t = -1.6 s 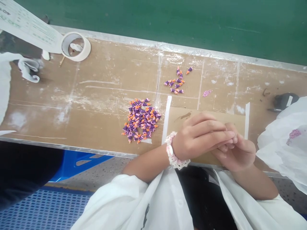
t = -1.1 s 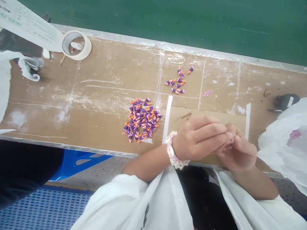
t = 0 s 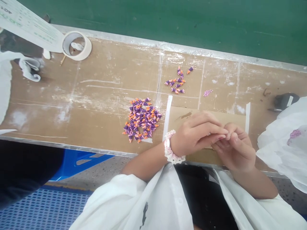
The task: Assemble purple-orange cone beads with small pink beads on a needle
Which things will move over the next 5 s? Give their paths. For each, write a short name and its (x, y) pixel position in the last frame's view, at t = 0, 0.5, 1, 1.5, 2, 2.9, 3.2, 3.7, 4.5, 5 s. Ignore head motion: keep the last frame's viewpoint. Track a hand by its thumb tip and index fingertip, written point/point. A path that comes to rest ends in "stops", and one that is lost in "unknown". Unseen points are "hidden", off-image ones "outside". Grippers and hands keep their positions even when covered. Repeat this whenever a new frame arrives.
purple-orange cone bead: hidden hidden hidden hidden hidden hidden (153, 108) (208, 125) (204, 124) (202, 120)
left hand: (225, 140)/(226, 137) (225, 140)/(225, 137) (222, 138)/(222, 136) (221, 137)/(220, 135) (203, 118)/(202, 118) (149, 111)/(151, 115) (154, 103)/(155, 108) (210, 117)/(209, 122) (208, 119)/(204, 112) (206, 118)/(202, 117)
right hand: (233, 134)/(229, 143) (230, 134)/(227, 140) (225, 135)/(224, 141) (223, 135)/(221, 140) (219, 136)/(225, 141) (223, 137)/(227, 146) (213, 137)/(217, 135) (208, 128)/(206, 125) (217, 95)/(213, 94) (214, 93)/(214, 96)

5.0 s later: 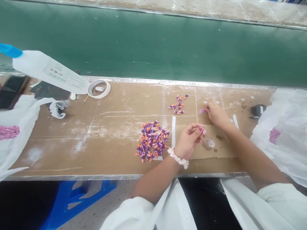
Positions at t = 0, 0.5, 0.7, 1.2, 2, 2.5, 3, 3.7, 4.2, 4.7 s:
purple-orange cone bead: (203, 131) (209, 137) (210, 140) (210, 141) (212, 141) (208, 135) (205, 131) (203, 128) (208, 135) (210, 137)
thin needle: hidden (211, 131) (212, 134) (212, 136) hidden hidden hidden hidden (215, 135) (215, 137)
left hand: (205, 129)/(202, 129) (213, 133)/(210, 137) (213, 136)/(211, 139) (213, 137)/(212, 141) (214, 140)/(212, 143) (213, 141)/(213, 142) (206, 129)/(205, 129) (206, 129)/(199, 120) (212, 133)/(206, 133) (213, 135)/(207, 135)
right hand: (207, 109)/(207, 112) (215, 132)/(215, 134) (213, 136)/(213, 138) (213, 139)/(214, 136) (214, 141)/(220, 142) (215, 141)/(218, 143) (218, 137)/(221, 140) (216, 142)/(213, 143) (218, 140)/(223, 143) (216, 141)/(221, 146)

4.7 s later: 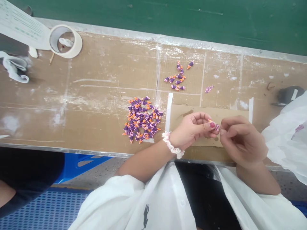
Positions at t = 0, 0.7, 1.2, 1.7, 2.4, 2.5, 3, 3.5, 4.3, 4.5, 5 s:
purple-orange cone bead: (215, 127) (215, 128) (213, 128) (184, 90) (188, 99) (189, 99) (208, 116) (215, 123) (217, 126) (217, 125) hidden
thin needle: (220, 128) (220, 130) (217, 128) (217, 101) (215, 106) (215, 107) (212, 112) (217, 120) (220, 122) (219, 122) hidden
left hand: (220, 125)/(210, 124) (221, 129)/(208, 126) (223, 130)/(207, 125) (189, 86)/(180, 76) (188, 101)/(190, 99) (189, 101)/(191, 100) (215, 115)/(211, 117) (220, 122)/(215, 124) (217, 126)/(216, 127) (216, 125)/(215, 128) (213, 126)/(212, 130)
right hand: (220, 132)/(227, 141) (220, 135)/(231, 146) (218, 133)/(227, 142) (220, 108)/(218, 104) (208, 96)/(204, 99) (208, 96)/(205, 100) (215, 112)/(215, 114) (219, 122)/(217, 123) (218, 126)/(224, 121) (218, 127)/(221, 120) (218, 127)/(217, 121)

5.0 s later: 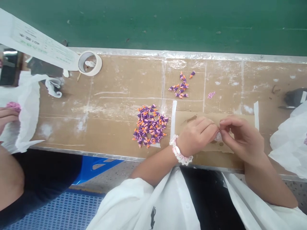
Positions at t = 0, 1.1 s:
left hand: (216, 131)/(216, 134) (165, 119)/(165, 120)
right hand: (222, 132)/(220, 126) (222, 139)/(219, 137)

